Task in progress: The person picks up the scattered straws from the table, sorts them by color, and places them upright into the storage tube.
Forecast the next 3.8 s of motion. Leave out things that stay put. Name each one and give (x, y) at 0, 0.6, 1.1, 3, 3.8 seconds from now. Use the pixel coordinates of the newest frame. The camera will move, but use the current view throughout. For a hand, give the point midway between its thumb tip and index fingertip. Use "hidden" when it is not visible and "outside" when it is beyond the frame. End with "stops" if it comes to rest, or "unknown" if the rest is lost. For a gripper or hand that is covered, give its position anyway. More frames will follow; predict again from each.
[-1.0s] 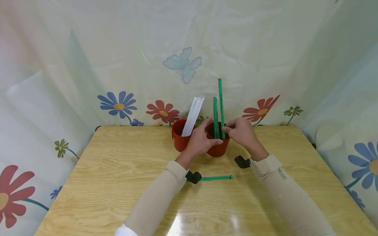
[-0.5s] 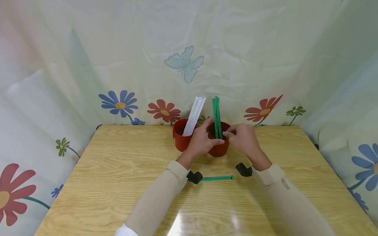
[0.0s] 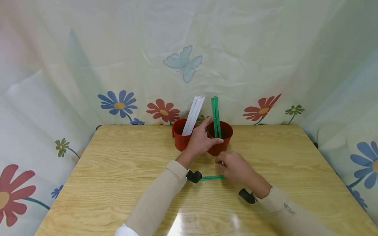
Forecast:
green wrapped straw: (210, 178) (200, 189) (202, 204) (233, 106) hidden
right hand: (224, 169) (223, 187) (232, 197) (238, 123) unknown

